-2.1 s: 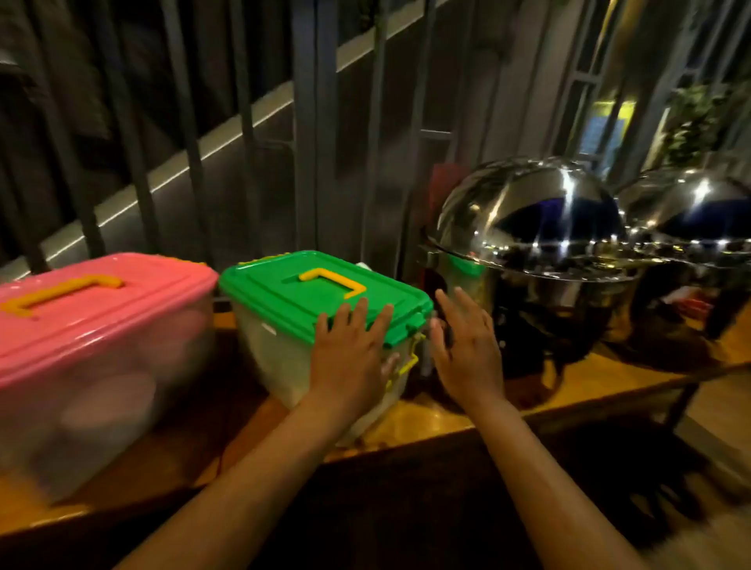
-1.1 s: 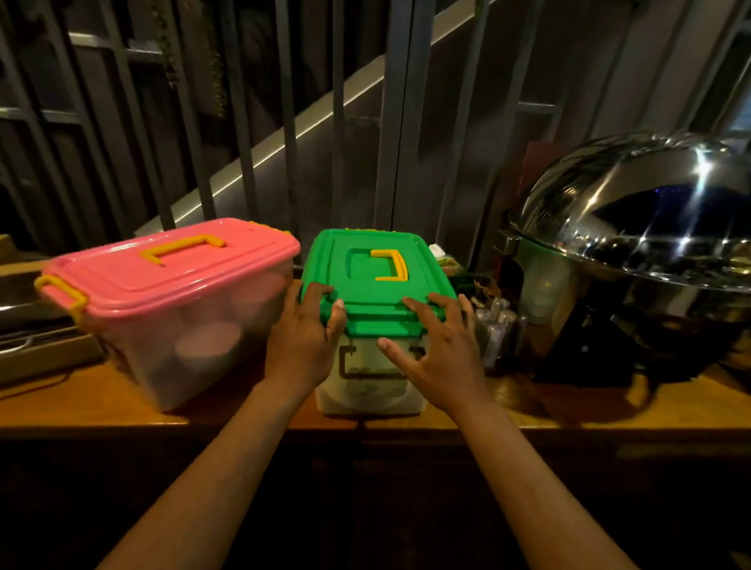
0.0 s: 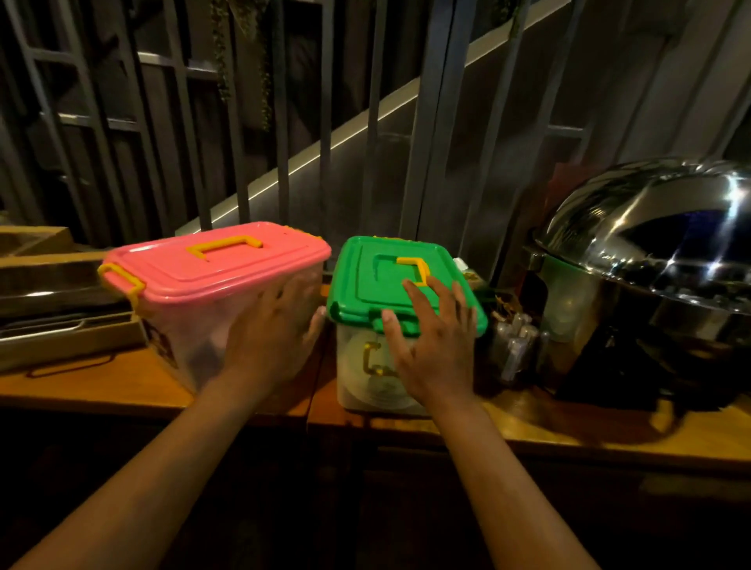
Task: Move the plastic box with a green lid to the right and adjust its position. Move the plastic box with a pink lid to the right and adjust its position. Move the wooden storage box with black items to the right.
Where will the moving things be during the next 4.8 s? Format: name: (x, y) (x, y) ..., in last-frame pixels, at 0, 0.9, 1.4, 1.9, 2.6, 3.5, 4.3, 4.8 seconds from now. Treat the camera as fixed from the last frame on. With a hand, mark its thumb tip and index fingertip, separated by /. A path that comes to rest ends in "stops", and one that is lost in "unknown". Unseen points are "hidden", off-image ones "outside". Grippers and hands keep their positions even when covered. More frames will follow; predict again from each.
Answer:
plastic box with pink lid: (214, 300) (215, 293) (255, 305) (270, 307) (308, 310) stops
wooden box with black chopsticks: (65, 311) (65, 311) (65, 311) (65, 311) (65, 311) (109, 316) (143, 325) (168, 315)
left hand: (311, 310)/(306, 279) (158, 309)/(171, 258) (237, 322)/(240, 278) (244, 317)/(249, 273) (2, 321)/(2, 279) outside (9, 298)/(15, 299) (61, 307)/(44, 311)
right hand: (378, 313)/(396, 283) (150, 305)/(174, 282) (242, 323)/(269, 295) (258, 321)/(280, 295) (45, 320)/(66, 281) outside (27, 348)/(58, 305) (115, 344)/(134, 306)

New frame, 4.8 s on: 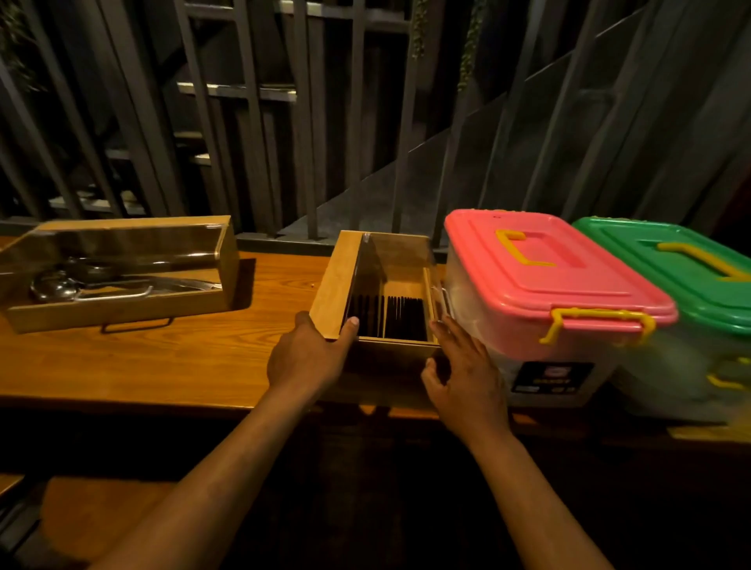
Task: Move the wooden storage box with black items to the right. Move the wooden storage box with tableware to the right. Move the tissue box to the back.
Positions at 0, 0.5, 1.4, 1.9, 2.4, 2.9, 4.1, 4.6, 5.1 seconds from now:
wooden box with black chopsticks: (381, 311) (382, 305) (443, 322) stops
wooden box with metal tableware: (120, 273) (120, 273) (123, 269) (139, 270) (119, 278) (140, 286) (256, 294) (276, 307) (276, 307)
left hand: (352, 318)/(311, 320) (294, 342)/(281, 311) (34, 282)/(20, 255) (15, 268)/(12, 254) outside (10, 282)/(33, 290) (121, 288)/(115, 269) outside outside
right hand: (428, 360)/(433, 315) (368, 358)/(372, 311) (82, 305)/(89, 256) (113, 295)/(105, 250) (52, 303)/(85, 269) (73, 320)/(102, 274) (160, 315)/(193, 279) outside outside

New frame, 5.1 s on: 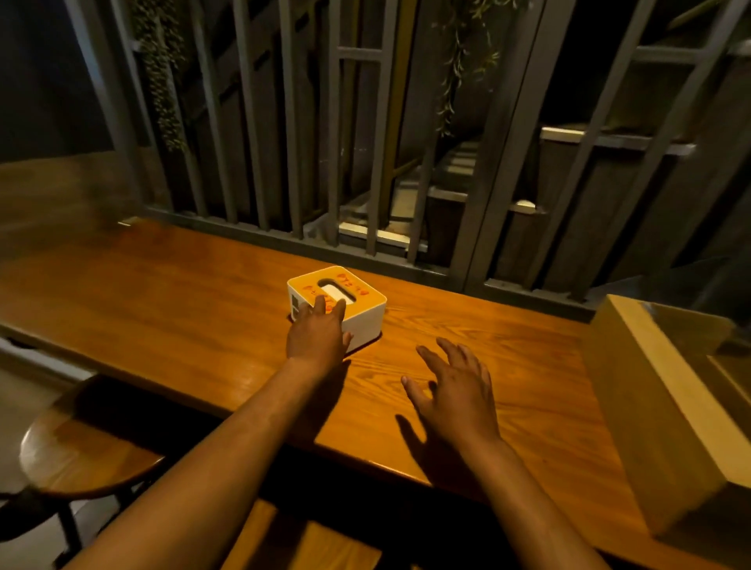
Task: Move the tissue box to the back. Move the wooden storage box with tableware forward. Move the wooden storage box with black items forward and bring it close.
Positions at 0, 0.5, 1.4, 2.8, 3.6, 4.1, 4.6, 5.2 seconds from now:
wooden box with metal tableware: (675, 417) (675, 417) (675, 417) (675, 417) (714, 422) (690, 381) (680, 366) (692, 373)
white tissue box with orange top: (338, 308) (421, 357) (566, 387) (555, 303) (563, 308) stops
left hand: (350, 334)/(342, 300) (433, 397)/(441, 355) (549, 404)/(550, 373) (547, 326)/(550, 291) outside (719, 419)/(700, 373) (700, 399)/(683, 357) outside
right hand: (406, 372)/(421, 340) (473, 387)/(481, 348) (604, 431)/(587, 392) (584, 334)/(587, 283) outside outside (746, 421)/outside outside

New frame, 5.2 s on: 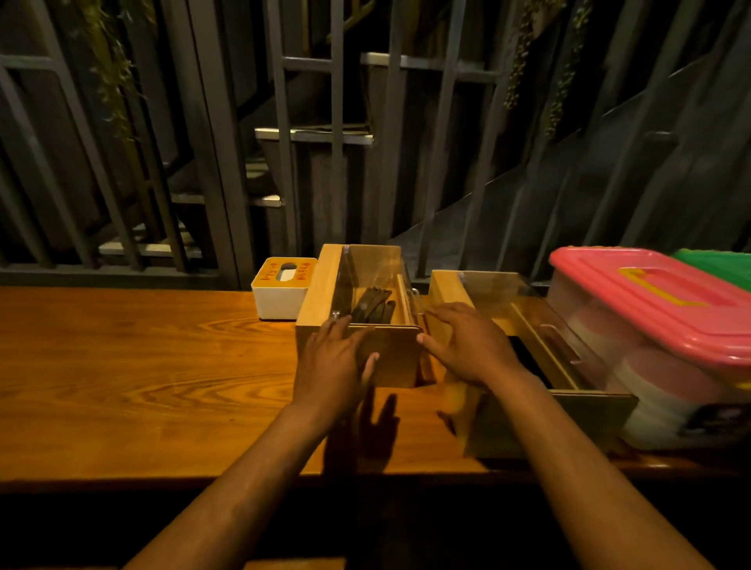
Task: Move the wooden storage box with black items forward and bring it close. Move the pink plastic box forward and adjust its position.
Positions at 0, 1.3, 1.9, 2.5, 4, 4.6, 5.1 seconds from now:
plastic box with pink lid: (657, 341) (657, 341) (657, 341) (657, 341) (585, 327) (574, 302) (577, 290)
wooden box with black chopsticks: (526, 358) (475, 332) (471, 317) (471, 315) (478, 319) stops
left hand: (376, 351)/(370, 322) (490, 359)/(476, 329) (479, 337)/(463, 312) (476, 335)/(464, 307) (747, 350)/(692, 313) (673, 305)/(632, 279) (641, 290)/(609, 265)
right hand: (419, 334)/(426, 302) (519, 370)/(520, 321) (505, 350)/(507, 305) (503, 347)/(505, 302) (744, 361)/(714, 306) (662, 320)/(655, 277) (642, 304)/(636, 264)

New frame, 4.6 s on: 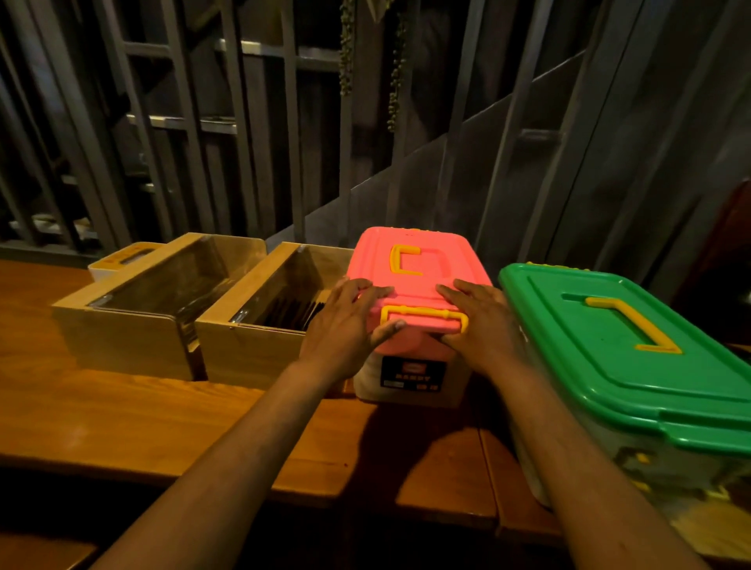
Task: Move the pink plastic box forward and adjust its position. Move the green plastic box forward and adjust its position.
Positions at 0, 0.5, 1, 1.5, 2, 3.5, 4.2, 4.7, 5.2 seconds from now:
plastic box with green lid: (628, 376) (628, 376) (628, 376) (628, 376) (594, 380) (548, 334) (536, 310) stops
plastic box with pink lid: (413, 311) (413, 297) stops
left hand: (400, 319)/(388, 286) (398, 300)/(387, 270) (399, 295)/(388, 269) (441, 309)/(431, 272) (700, 424)/(650, 374) (604, 349)/(569, 305) (578, 314)/(549, 281) (580, 314)/(548, 280) (578, 317)/(545, 287)
right hand: (436, 337)/(439, 288) (432, 317)/(437, 272) (430, 313)/(437, 268) (488, 311)/(499, 271) (704, 383)/(699, 363) (644, 368)/(613, 310) (611, 330)/(587, 286) (611, 329)/(585, 286) (606, 328)/(596, 289)

